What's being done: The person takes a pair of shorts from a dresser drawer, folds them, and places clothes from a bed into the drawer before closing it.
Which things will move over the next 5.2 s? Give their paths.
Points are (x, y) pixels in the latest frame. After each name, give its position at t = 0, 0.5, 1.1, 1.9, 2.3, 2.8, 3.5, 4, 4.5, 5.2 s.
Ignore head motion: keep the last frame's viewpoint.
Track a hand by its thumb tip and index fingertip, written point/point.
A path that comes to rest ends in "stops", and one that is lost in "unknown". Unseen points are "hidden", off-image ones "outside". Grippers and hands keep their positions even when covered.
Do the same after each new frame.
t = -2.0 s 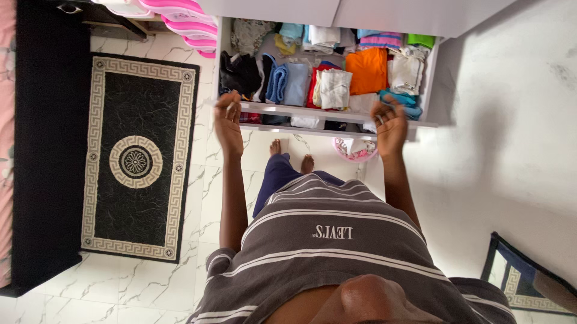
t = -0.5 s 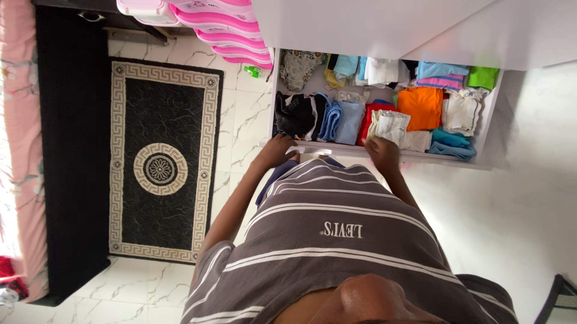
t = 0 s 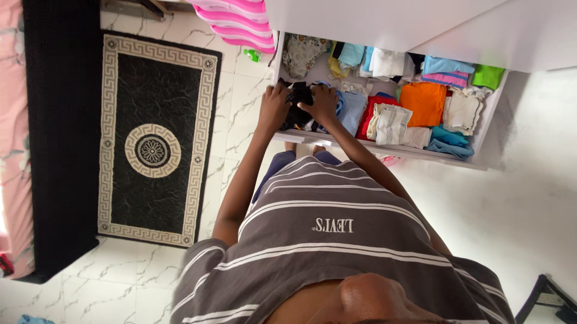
black shorts: (298, 103) (304, 101) (308, 119) (362, 83) (379, 26) (363, 37) (344, 37) (336, 78) (355, 76) (329, 97)
left hand: (291, 107)/(291, 95) (290, 78)/(286, 76) (259, 89)/(308, 78) (352, 65)/(348, 52) outside/(349, 3) outside outside (278, 71)/(287, 65) (313, 77)/(314, 70) (291, 81)/(320, 83)
right hand: (301, 107)/(313, 96) (309, 93)/(312, 84) (301, 138)/(295, 128) (349, 67)/(354, 35) (370, 69)/(373, 56) (357, 54)/(352, 45) (386, 58)/(373, 43) (381, 70)/(374, 62) (368, 54)/(360, 51) (308, 93)/(317, 79)

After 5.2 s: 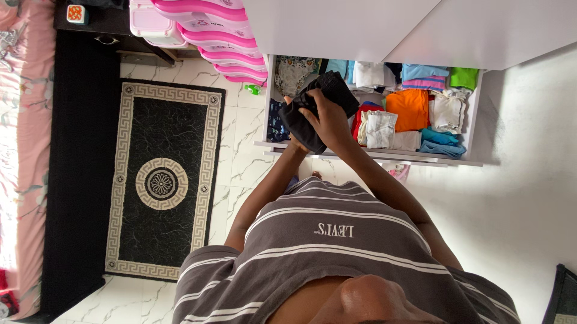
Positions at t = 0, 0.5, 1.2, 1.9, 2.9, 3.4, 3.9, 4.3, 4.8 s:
black shorts: (317, 110) (309, 104) (288, 116) (294, 121) (295, 124) (325, 152) stops
left hand: (285, 100)/(311, 100) (278, 105)/(304, 103) (289, 105)/(278, 100) (297, 135)/(294, 103) (298, 148)/(288, 107) (229, 247)/(239, 209) outside/(248, 311) outside outside
right hand: (300, 109)/(307, 96) (295, 143)/(297, 114) (294, 111)/(299, 102) (297, 120)/(304, 115) (295, 127)/(301, 102) (373, 140)/(359, 136) (357, 215)/(345, 212) (334, 254)/(324, 251) (288, 262)/(280, 262)

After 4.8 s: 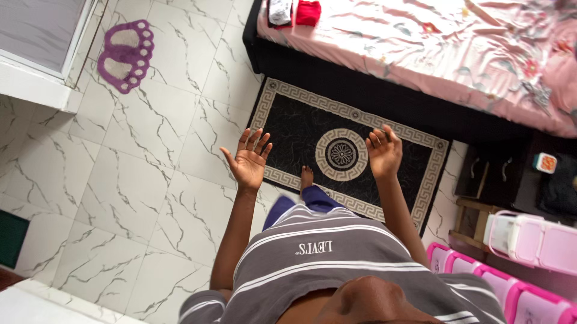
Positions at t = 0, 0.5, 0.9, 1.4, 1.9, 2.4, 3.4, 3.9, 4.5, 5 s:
folded red garment: (308, 13) (308, 13) (308, 13) (294, 16) (311, 14) (376, 38) (428, 242) (449, 298) outside outside
stack of white, black and red clothes: (280, 12) (280, 12) (280, 12) (262, 11) outside (321, 37) (454, 249) (516, 312) outside outside
left hand: (222, 149)/(249, 131) (210, 135)/(235, 116) (266, 78)/(275, 76) (268, 53)/(245, 52) (283, 48)/(279, 46) (297, 66)/(302, 62) (370, 168)/(374, 175) (415, 208)/(413, 212) (465, 239)/(467, 242) (497, 245)/(501, 253)
right hand: (394, 135)/(386, 128) (358, 90)/(350, 84) (355, 88)/(350, 85) (306, 45)/(322, 38) (305, 49)/(310, 43) (364, 71)/(373, 64) (385, 217)/(387, 210) (412, 279)/(413, 271) outside outside

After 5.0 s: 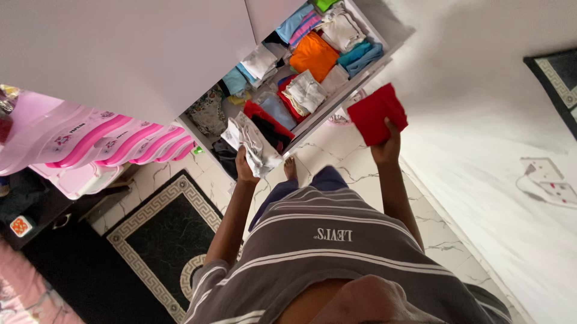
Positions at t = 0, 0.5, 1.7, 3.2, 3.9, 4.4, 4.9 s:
white drawer of colorful clothes: (287, 86) (287, 86) (287, 86) (290, 43) (282, 44) stops
folded red garment: (378, 114) (365, 37) (305, 70) stops
stack of white, black and red clothes: (257, 140) (266, 143) (262, 169) (208, 109) (338, 86) (348, 75) (342, 72)
left hand: (244, 146)/(255, 136) (257, 157)/(262, 143) (261, 181)/(256, 171) (206, 118)/(206, 110) (337, 85)/(335, 83) (343, 78)/(328, 79) (351, 80)/(326, 82)
right hand: (387, 121)/(388, 110) (368, 46)/(368, 33) (415, 35)/(432, 19) outside (350, 73)/(347, 68) (342, 74)/(342, 67) (336, 75)/(335, 72)

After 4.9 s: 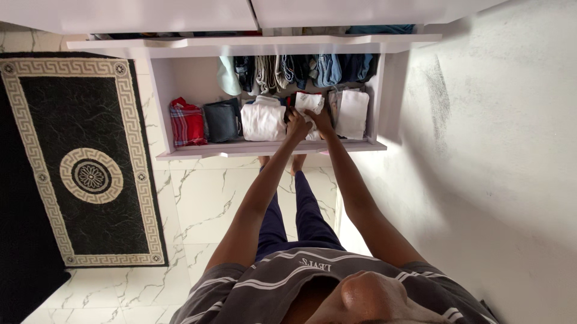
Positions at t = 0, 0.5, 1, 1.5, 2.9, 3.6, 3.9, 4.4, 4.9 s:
white drawer of colorful clothes: (254, 40) (254, 40) (254, 40) (250, 45) (244, 132) (248, 136) stops
stack of white, black and red clothes: (309, 110) (313, 109) (317, 112) (305, 134) hidden hidden hidden hidden hidden
left hand: (314, 122)/(290, 103) (316, 116)/(306, 119) (321, 116)/(300, 107) (165, 80)/(134, 63) (168, 197)/(162, 191) (196, 159)/(191, 160) (223, 98)/(214, 74) (226, 86)/(231, 78) (215, 76)/(227, 77)
right hand: (301, 109)/(304, 101) (309, 110)/(312, 106) (315, 118)/(336, 106) (342, 64)/(353, 48) (322, 189)/(324, 182) (281, 138)/(286, 126) (225, 99)/(220, 66) (238, 88)/(230, 61) (238, 93)/(225, 64)

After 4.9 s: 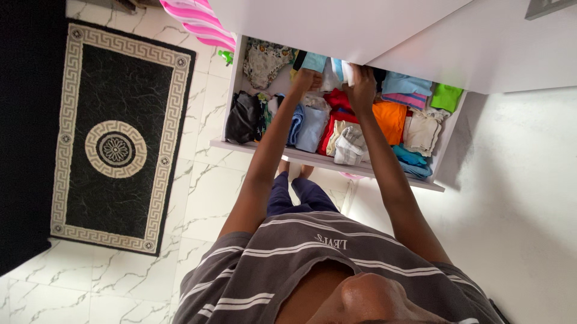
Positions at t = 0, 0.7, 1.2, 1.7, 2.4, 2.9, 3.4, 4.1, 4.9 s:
stack of white and blue clothes: (343, 72) (339, 75) (353, 76) (351, 84) (318, 115) (326, 126) (336, 126) (327, 130) (315, 127)
left hand: (324, 71)/(331, 75) (316, 70)/(289, 64) (361, 69)/(334, 64) (347, 68)/(348, 67) (301, 123)/(311, 120) (316, 135)/(310, 116) (294, 128)/(309, 119) (314, 129)/(328, 126) (313, 138)/(319, 130)
right hand: (345, 83)/(350, 60) (329, 93)/(348, 59) (369, 83)/(367, 67) (378, 80)/(376, 74) (350, 111)/(339, 105) (346, 125)/(358, 105) (394, 123)/(388, 109) (343, 139)/(349, 128) (313, 158)/(337, 131)

